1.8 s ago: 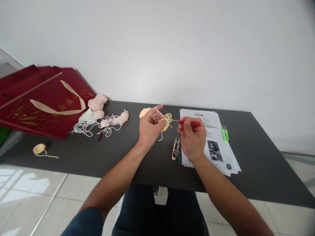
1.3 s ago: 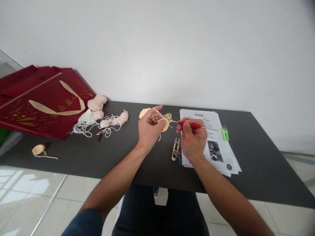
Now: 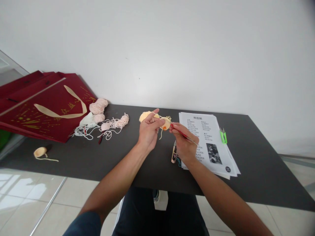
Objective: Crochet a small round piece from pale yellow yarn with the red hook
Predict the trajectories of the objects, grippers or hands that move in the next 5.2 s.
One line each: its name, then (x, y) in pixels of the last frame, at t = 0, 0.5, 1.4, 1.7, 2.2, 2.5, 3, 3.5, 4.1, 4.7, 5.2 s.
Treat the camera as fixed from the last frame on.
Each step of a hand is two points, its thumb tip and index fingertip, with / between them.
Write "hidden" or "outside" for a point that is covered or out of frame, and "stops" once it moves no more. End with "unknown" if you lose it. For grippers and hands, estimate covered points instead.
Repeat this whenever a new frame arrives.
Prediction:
red crochet hook: (183, 134) (190, 125) (192, 126) (186, 124) (184, 125) (178, 138) (186, 124) (191, 126) (184, 123) (182, 125) (186, 126)
small round pale yellow crochet piece: (165, 124) (166, 129) (161, 130) (165, 129) (165, 128) (165, 127) (164, 128) (158, 129) (161, 128) (165, 128) (165, 128)
left hand: (165, 120)/(160, 110) (167, 125)/(163, 110) (165, 126)/(163, 111) (169, 125)/(167, 116) (169, 123)/(163, 108) (168, 121)/(160, 106) (168, 124)/(163, 110) (164, 127)/(165, 111) (167, 125)/(166, 119) (169, 124)/(163, 109) (168, 125)/(162, 109)
right hand: (172, 130)/(173, 127) (181, 124)/(183, 125) (183, 125)/(187, 125) (181, 121)/(182, 122) (178, 122)/(179, 123) (171, 135)/(171, 129) (180, 124)/(184, 122) (182, 125)/(186, 125) (182, 122)/(182, 123) (178, 123)/(179, 123) (180, 124)/(183, 125)

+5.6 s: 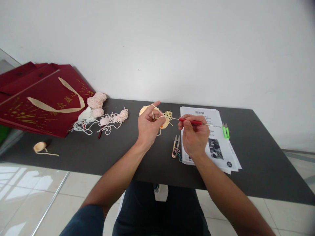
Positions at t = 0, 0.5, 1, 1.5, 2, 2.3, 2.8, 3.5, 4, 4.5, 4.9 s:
red crochet hook: (193, 122) (191, 124) (182, 131) (191, 120) (196, 120) (192, 118) (186, 118) (182, 132) (189, 119) (193, 119) (193, 121)
small round pale yellow crochet piece: (164, 122) (164, 121) (166, 119) (168, 124) (163, 123) (165, 123) (166, 122) (166, 122) (165, 123) (161, 123) (158, 125)
left hand: (167, 118)/(161, 102) (166, 117)/(160, 104) (168, 115)/(160, 103) (170, 120)/(163, 103) (166, 119)/(161, 103) (168, 119)/(164, 105) (170, 117)/(165, 107) (170, 116)/(160, 101) (171, 119)/(165, 104) (167, 120)/(165, 103) (162, 124)/(168, 109)
right hand: (184, 120)/(187, 120) (181, 120)/(183, 121) (173, 128)/(172, 124) (181, 119)/(184, 119) (184, 119)/(189, 119) (186, 116)/(190, 117) (182, 115)/(182, 117) (173, 129)/(173, 123) (182, 118)/(185, 117) (185, 118)/(189, 118) (184, 121)/(189, 120)

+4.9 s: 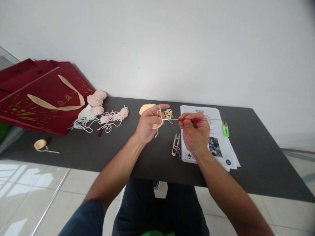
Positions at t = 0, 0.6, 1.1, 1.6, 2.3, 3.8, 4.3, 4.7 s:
red crochet hook: (192, 119) (190, 120) (191, 118) (192, 120) (185, 116) (192, 119) (187, 126) (180, 129)
small round pale yellow crochet piece: (157, 123) (156, 124) (161, 122) (157, 124) (162, 121) (164, 120) (163, 119) (164, 116)
left hand: (162, 122)/(168, 107) (161, 123)/(169, 112) (168, 119)/(164, 99) (161, 121)/(168, 105) (169, 118)/(168, 109) (166, 116)/(162, 102) (165, 115)/(160, 104) (166, 112)/(161, 103)
right hand: (184, 119)/(188, 118) (183, 120)/(187, 120) (183, 117)/(188, 117) (183, 120)/(187, 119) (183, 114)/(183, 115) (183, 117)/(187, 117) (179, 123)/(178, 122) (172, 126)/(171, 123)

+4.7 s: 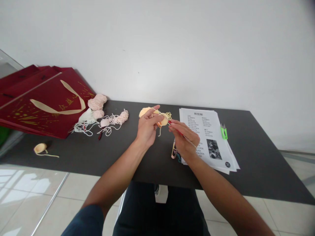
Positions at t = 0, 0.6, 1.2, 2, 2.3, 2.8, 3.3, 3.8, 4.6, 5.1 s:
red crochet hook: (179, 132) (193, 123) (192, 119) (184, 122) (183, 127) (185, 121) (190, 120) (192, 122) (183, 120) (183, 122)
small round pale yellow crochet piece: (163, 119) (164, 125) (164, 125) (164, 123) (165, 123) (164, 123) (162, 124) (157, 125) (162, 123) (165, 125)
left hand: (165, 116)/(160, 107) (167, 121)/(163, 107) (166, 121)/(165, 107) (168, 117)/(162, 104) (168, 117)/(162, 105) (168, 118)/(162, 105) (167, 120)/(164, 105) (162, 123)/(165, 107) (169, 121)/(167, 110) (169, 121)/(165, 106)
right hand: (171, 129)/(170, 126) (182, 122)/(185, 122) (185, 118)/(189, 119) (179, 120)/(181, 118) (176, 125)/(176, 120) (180, 120)/(181, 119) (184, 120)/(188, 119) (183, 123)/(187, 121) (180, 119)/(181, 118) (179, 119)/(181, 119)

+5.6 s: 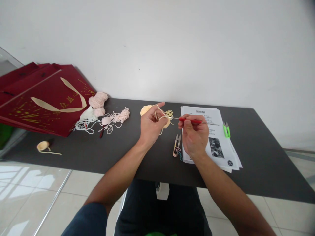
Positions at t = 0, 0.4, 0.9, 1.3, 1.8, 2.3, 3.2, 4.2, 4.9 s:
red crochet hook: (192, 121) (193, 122) (190, 127) (183, 132) (180, 133) (188, 119) (196, 118) (187, 117) (180, 133)
left hand: (168, 118)/(164, 104) (168, 118)/(164, 104) (166, 116)/(161, 105) (163, 115)/(158, 105) (165, 114)/(158, 103) (169, 115)/(164, 103) (169, 119)/(166, 106) (170, 117)/(167, 107) (168, 113)/(163, 102)
right hand: (184, 119)/(188, 120) (184, 120)/(189, 120) (180, 124)/(182, 124) (175, 129)/(174, 126) (172, 130)/(171, 125) (181, 119)/(183, 117) (187, 117)/(192, 117) (183, 115)/(184, 115) (171, 129)/(172, 123)

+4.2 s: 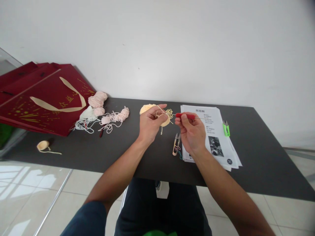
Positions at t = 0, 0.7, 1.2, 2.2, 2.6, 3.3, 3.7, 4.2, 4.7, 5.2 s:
red crochet hook: (186, 116) (180, 131) (191, 118) (195, 117) (197, 119) stops
small round pale yellow crochet piece: (165, 120) (164, 119) (166, 121) (159, 122) (163, 120) stops
left hand: (170, 115)/(166, 105) (167, 112)/(162, 101) (172, 118)/(168, 104) (162, 121)/(168, 109) (168, 116)/(164, 103) (168, 117)/(165, 103) (167, 114)/(164, 111) stops
right hand: (182, 113)/(183, 114) (171, 128)/(171, 122) (184, 117)/(187, 116) (188, 116)/(191, 116) (189, 118)/(193, 117) (188, 119)/(192, 118) (191, 119)/(194, 118) (191, 119)/(194, 118) (190, 120)/(194, 118) (188, 121)/(193, 119)

